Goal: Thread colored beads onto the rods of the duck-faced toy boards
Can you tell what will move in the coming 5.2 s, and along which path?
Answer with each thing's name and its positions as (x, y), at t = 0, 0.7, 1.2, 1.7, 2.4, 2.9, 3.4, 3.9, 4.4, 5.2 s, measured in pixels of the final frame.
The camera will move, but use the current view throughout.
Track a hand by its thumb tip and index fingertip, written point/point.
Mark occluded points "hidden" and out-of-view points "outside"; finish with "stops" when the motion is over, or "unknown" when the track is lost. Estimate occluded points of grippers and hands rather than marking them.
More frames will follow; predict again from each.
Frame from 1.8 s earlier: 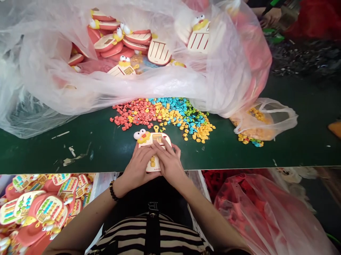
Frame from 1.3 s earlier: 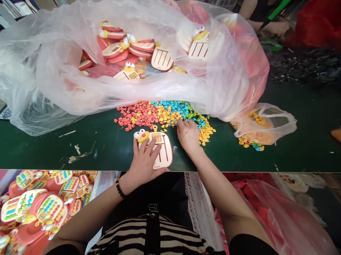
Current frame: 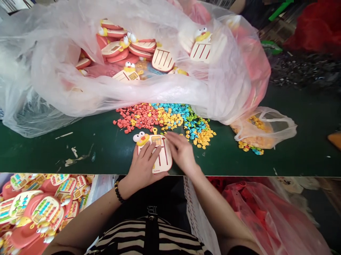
blue bead: (161, 145) (158, 153) (158, 158) (158, 162) stops
blue bead: hidden hidden hidden hidden (159, 133) (158, 159) stops
right hand: (166, 139)/(161, 135) (164, 141)/(159, 139) (169, 138)/(162, 137) (173, 119)/(170, 121) (164, 133)/(161, 132) (165, 145)/(159, 142) (174, 148)/(167, 140) (175, 134)/(172, 131) (164, 147)/(159, 139) (163, 149)/(157, 137)

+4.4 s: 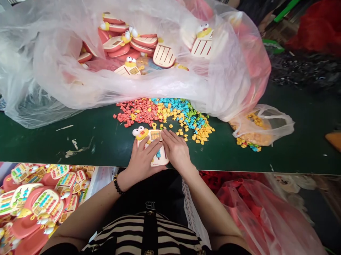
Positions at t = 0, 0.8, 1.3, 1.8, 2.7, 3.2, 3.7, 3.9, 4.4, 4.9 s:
green bead: hidden hidden hidden hidden hidden hidden hidden hidden (178, 123) (167, 143)
left hand: (164, 166)/(163, 144) (164, 168)/(157, 137) (163, 168)/(163, 141) (164, 167)/(158, 140) (164, 165)/(157, 139) (164, 165)/(161, 145) (161, 162)/(159, 143) (163, 162)/(160, 143) (166, 159)/(163, 140) (166, 159)/(163, 141)
right hand: (164, 142)/(159, 134) (163, 143)/(158, 132) (166, 144)/(163, 135) (166, 144)/(160, 133) (162, 142)/(157, 138) (160, 117)/(159, 119) (198, 110)/(194, 106) (194, 115)/(190, 111) (178, 122)/(176, 121) (177, 130)/(169, 130)

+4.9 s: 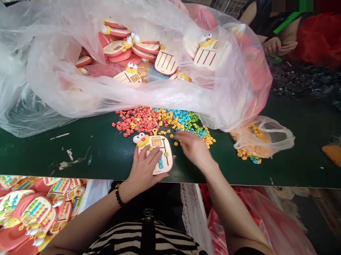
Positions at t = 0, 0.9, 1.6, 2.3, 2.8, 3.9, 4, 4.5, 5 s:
green bead: hidden (173, 136) (167, 162) stops
right hand: (177, 141)/(169, 140) (175, 134)/(170, 132) (163, 139)/(161, 141) (164, 136)/(161, 139) (158, 131)/(158, 134) (197, 143)/(191, 141) (191, 149)/(187, 148) (181, 148)/(183, 149) (168, 139)/(166, 138)

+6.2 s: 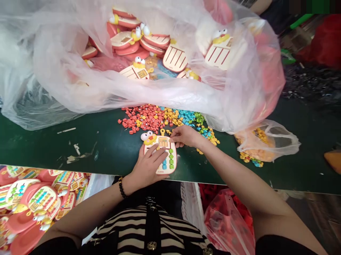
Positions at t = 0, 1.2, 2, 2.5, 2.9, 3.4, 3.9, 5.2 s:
duck-faced toy board: (135, 73) hidden (107, 143) (159, 158) stops
right hand: (166, 140)/(169, 140) (194, 169)/(189, 166) unknown

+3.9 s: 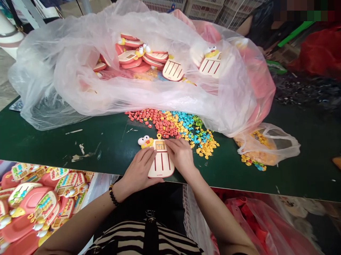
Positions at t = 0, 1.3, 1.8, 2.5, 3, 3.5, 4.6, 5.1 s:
left hand: (163, 181)/(158, 153) (162, 178)/(157, 154) (163, 177)/(152, 147) (158, 175)/(155, 149) (157, 175)/(152, 155) (160, 179)/(153, 149) (155, 176)/(153, 148) (154, 172)/(152, 154)
right hand: (167, 144)/(164, 140) (170, 144)/(164, 142) (167, 156)/(161, 149) (170, 136)/(166, 135) (167, 144)/(161, 139) (168, 147)/(162, 143) (157, 149)/(154, 150) (149, 151)/(145, 149)

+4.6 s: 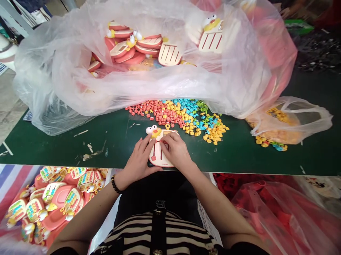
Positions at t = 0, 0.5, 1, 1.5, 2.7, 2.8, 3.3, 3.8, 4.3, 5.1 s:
left hand: (163, 167)/(157, 139) (161, 163)/(156, 146) (165, 164)/(159, 139) (166, 163)/(159, 137) (169, 160)/(160, 135) (171, 163)/(163, 137) (170, 165)/(166, 150) (170, 165)/(166, 150) (170, 165)/(164, 145) (170, 165)/(165, 142)
right hand: (161, 141)/(158, 142) (154, 143)/(150, 142) (160, 139)/(156, 139) (160, 139)/(155, 142) (162, 149)/(157, 137) (169, 140)/(163, 133) (171, 129)/(165, 129) (171, 128)/(167, 131) (172, 137)/(168, 133) (184, 129)/(184, 128)

